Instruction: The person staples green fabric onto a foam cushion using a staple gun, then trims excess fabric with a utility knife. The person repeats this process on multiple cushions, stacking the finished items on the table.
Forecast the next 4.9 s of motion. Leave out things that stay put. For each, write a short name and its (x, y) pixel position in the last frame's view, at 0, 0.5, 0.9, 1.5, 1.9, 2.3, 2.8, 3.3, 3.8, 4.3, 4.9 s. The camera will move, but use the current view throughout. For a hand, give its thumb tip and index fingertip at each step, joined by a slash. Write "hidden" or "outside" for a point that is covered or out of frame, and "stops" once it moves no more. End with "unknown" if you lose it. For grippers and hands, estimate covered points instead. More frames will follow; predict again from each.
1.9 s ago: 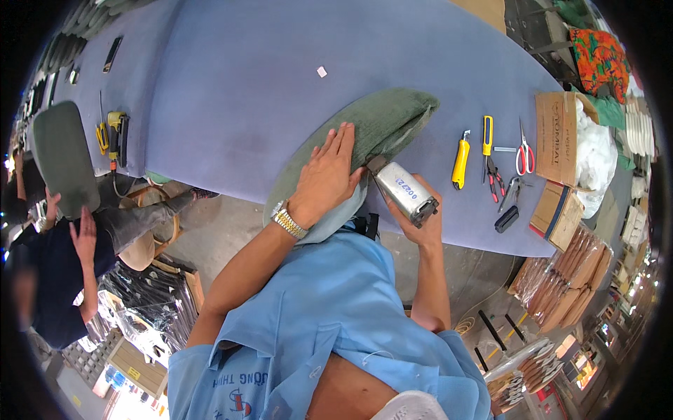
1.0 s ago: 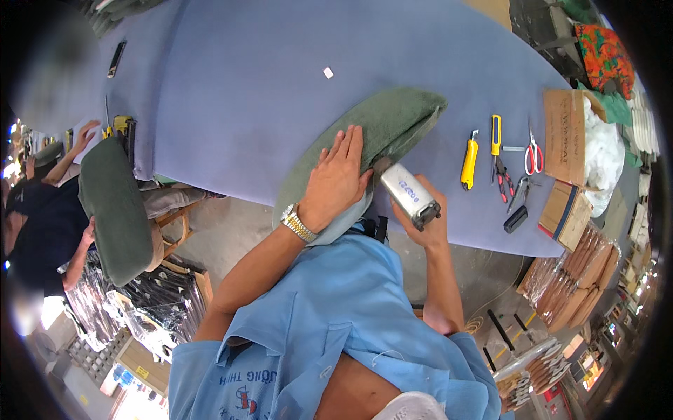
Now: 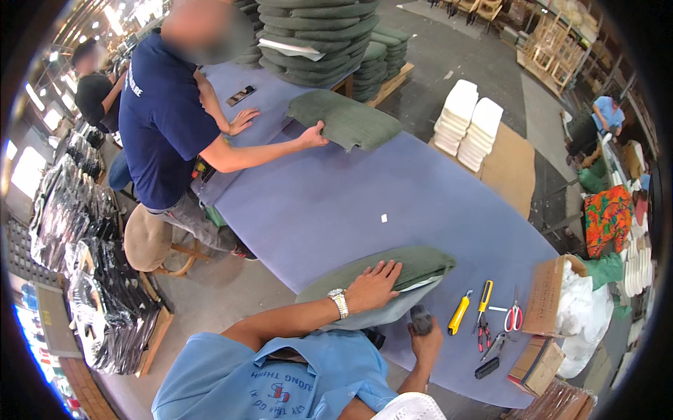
green fabric-covered cushion: (379, 286) (382, 264) (380, 265) (382, 282) (380, 285) (378, 289) (391, 299) (389, 306) (387, 294) stops
silver pneumatic staple gun: (421, 320) (427, 328) stops
left hand: (396, 294)/(399, 264) (389, 266)/(395, 242) (400, 262)/(415, 238) (374, 291)/(387, 259) (380, 295)/(391, 269) (335, 271)/(333, 268) (356, 289)/(345, 273) (302, 219)/(284, 203) (302, 213)/(290, 193) (300, 217)/(291, 201) (366, 288)/(371, 280)
right hand: (410, 329)/(423, 320) (396, 303)/(412, 299) (354, 308)/(370, 303) (351, 347)/(359, 344) (394, 302)/(395, 299) (401, 298)/(396, 303) (404, 306)/(401, 299) (401, 315)/(402, 307) (404, 299)/(405, 294) (400, 300)/(400, 300) (408, 299)/(406, 292)

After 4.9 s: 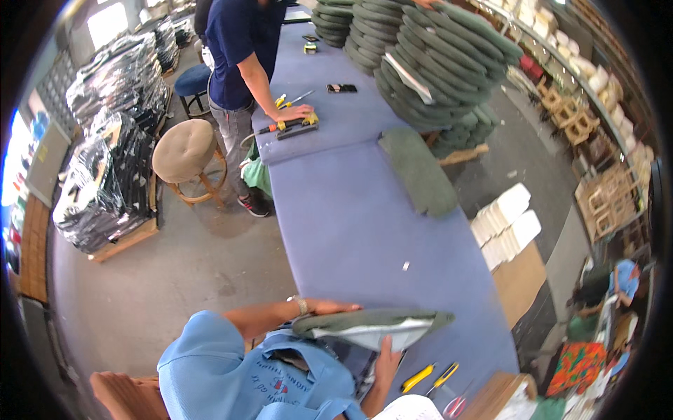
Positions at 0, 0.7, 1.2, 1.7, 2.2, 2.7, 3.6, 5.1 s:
green fabric-covered cushion: (373, 327) (363, 337) (371, 339) (375, 335) (375, 329) (372, 331) (371, 332) (385, 339)
silver pneumatic staple gun: (367, 378) (367, 378) (367, 378) (367, 378) (367, 378) (367, 378) (367, 378) (385, 370)
left hand: (357, 311)/(362, 307) (347, 313)/(348, 309) (373, 319)/(373, 311) (377, 316)/(379, 308) (375, 315)/(374, 306) (381, 309)/(380, 310) (387, 316)/(387, 310) (377, 342)/(382, 313)
right hand: (388, 339)/(387, 332) (424, 371)/(434, 364) (381, 343)/(387, 347) (381, 345)/(381, 352) (383, 334)/(377, 348) (388, 331)/(378, 342) (392, 334)/(383, 344) (390, 358)/(385, 360)

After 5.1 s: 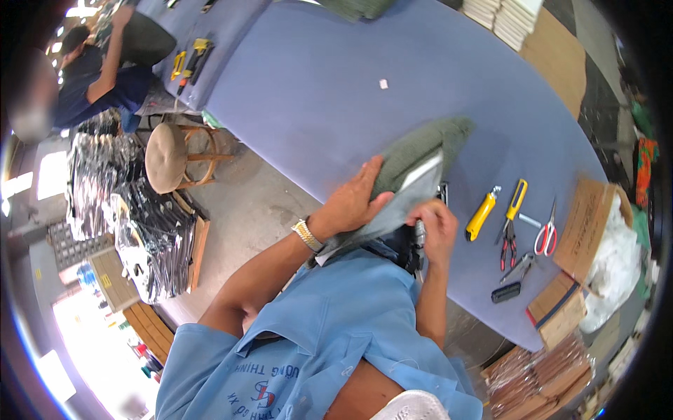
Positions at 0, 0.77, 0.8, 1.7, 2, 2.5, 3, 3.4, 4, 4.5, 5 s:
silver pneumatic staple gun: (429, 223) (482, 244) (481, 246) (420, 221) (420, 232) (416, 231) (413, 233) (415, 236) (411, 238) (408, 244) (403, 242)
left hand: (388, 196)/(376, 156) (397, 203)/(381, 163) (397, 204)/(381, 163) (392, 206)/(383, 161) (390, 206)/(384, 161) (388, 214)/(386, 166) (371, 177)/(374, 159) (389, 216)/(382, 171) (380, 219)/(374, 174) stops
right hand: (418, 208)/(414, 212) (461, 245)/(473, 235) (458, 245)/(473, 232) (414, 236)/(422, 200) (413, 239)/(423, 209) (412, 248)/(419, 211) (409, 237)/(416, 205) (411, 237)/(420, 205) (403, 247)/(413, 212) (403, 248)/(411, 215) (398, 252)/(406, 218)

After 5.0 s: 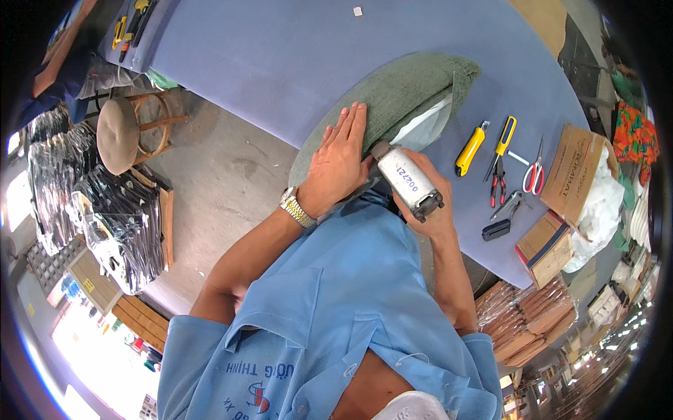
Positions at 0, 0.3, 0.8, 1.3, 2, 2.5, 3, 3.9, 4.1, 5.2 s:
green fabric-covered cushion: (386, 122) (385, 123) (397, 122) (441, 151) (444, 146) (444, 142) (446, 140) (439, 145) stops
silver pneumatic staple gun: (407, 180) (403, 188) (389, 184) (452, 199) (440, 205) (440, 216) (433, 216) (431, 209) (428, 211) (420, 223)
left hand: (366, 158)/(360, 106) (363, 158)/(359, 105) (367, 155)/(370, 101) (425, 161)/(434, 120) (399, 174)/(408, 125) (401, 183)/(408, 130) (397, 178)/(409, 125) (394, 189)/(401, 126) (395, 186)/(398, 128) (385, 185)/(396, 131)
right hand: (392, 191)/(398, 152) (391, 199)/(399, 158) (378, 198)/(393, 153) (435, 207)/(452, 176) (429, 211)/(447, 178) (427, 219)/(441, 183) (421, 215)/(437, 182) (417, 213)/(434, 180) (415, 214)/(435, 182) (407, 226)/(423, 191)

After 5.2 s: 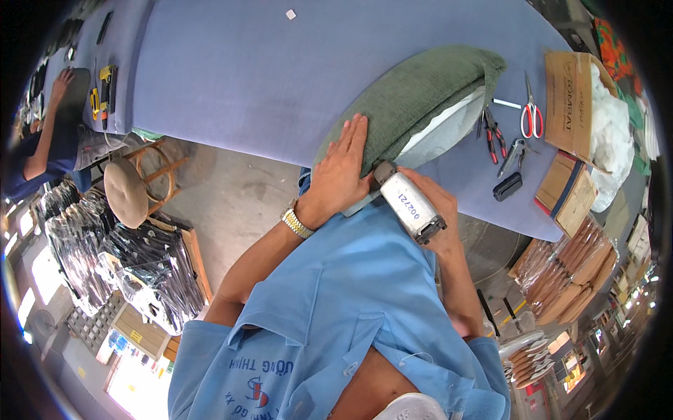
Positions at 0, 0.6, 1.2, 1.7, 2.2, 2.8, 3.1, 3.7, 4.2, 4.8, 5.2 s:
silver pneumatic staple gun: (409, 203) (405, 192) (397, 204) (394, 206) (393, 205) (391, 194) (390, 210) (377, 206) (373, 219) (379, 219) (371, 219)
left hand: (369, 174)/(362, 117) (368, 178)/(353, 113) (357, 177)/(345, 122) (356, 176)/(344, 120) (366, 183)/(353, 124) (360, 179)/(340, 130) (354, 181)/(336, 131) (354, 186)/(336, 131) (341, 188)/(330, 132) (344, 191)/(340, 137) (342, 193)/(343, 142)
right hand: (397, 209)/(402, 168) (396, 199)/(399, 158) (386, 207)/(392, 167) (384, 211)/(391, 168) (384, 210)/(387, 172) (384, 202)/(386, 162) (384, 209)/(386, 172) (372, 209)/(374, 170) (369, 217)/(373, 179) (373, 220)/(376, 181) (366, 221)/(369, 181)

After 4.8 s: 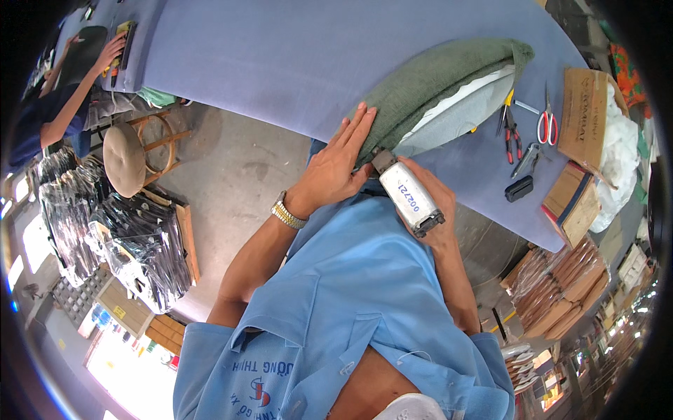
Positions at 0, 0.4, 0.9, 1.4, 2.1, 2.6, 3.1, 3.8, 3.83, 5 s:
green fabric-covered cushion: (439, 100) (441, 98) (432, 97) (436, 97) (435, 100) (438, 100) (439, 98) (430, 82) (422, 76) (381, 44)
silver pneumatic staple gun: (407, 193) (399, 192) (399, 197) (396, 193) (393, 197) (391, 196) (431, 204) (457, 152) stops
left hand: (366, 166)/(371, 108) (362, 168)/(372, 114) (357, 158)/(348, 106) (360, 165)/(352, 112) (363, 168)/(354, 110) (359, 172)/(355, 115) (369, 162)/(359, 110) (367, 153)/(371, 102) (361, 148)/(364, 98) (317, 118)/(307, 74)
right hand: (395, 198)/(403, 158) (388, 198)/(396, 155) (387, 200)/(394, 159) (384, 200)/(388, 155) (383, 201)/(388, 158) (382, 207)/(383, 161) (418, 210)/(427, 171) (453, 69)/(454, 72) (440, 59)/(443, 69) (329, 40)/(343, 37)

